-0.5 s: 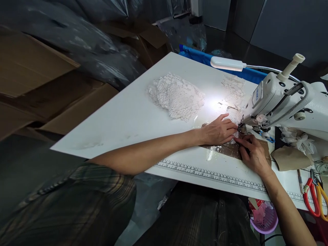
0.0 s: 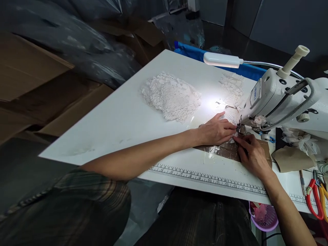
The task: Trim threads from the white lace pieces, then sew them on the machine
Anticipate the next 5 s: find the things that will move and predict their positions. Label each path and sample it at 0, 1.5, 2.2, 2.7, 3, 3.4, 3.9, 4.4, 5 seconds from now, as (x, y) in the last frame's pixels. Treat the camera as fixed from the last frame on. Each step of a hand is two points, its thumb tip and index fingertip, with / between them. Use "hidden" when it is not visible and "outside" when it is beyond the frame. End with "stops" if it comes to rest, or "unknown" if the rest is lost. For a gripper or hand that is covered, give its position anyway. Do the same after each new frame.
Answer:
small white lace piece: (232, 118) (233, 118) (233, 119) (233, 120) (234, 117) (233, 121) (232, 121) (231, 123) (228, 132)
blue thread snips: (272, 139) (272, 139) (272, 139) (270, 139) (269, 139) (250, 147) (242, 129) (239, 129) (246, 150)
left hand: (232, 135)/(235, 135) (232, 135)/(233, 136) (231, 138)/(235, 135) (227, 135)/(229, 142) (232, 138)/(237, 138) (236, 132)/(239, 124) (236, 131)/(237, 121) (235, 130)/(239, 119) (235, 128)/(237, 122)
right hand: (240, 146)/(232, 138) (249, 141)/(245, 135) (242, 143)/(236, 133) (263, 135)/(262, 131) (269, 140)/(268, 145) (246, 144)/(246, 142) (240, 131)/(244, 133) (238, 130)/(242, 131) (243, 149)/(242, 147)

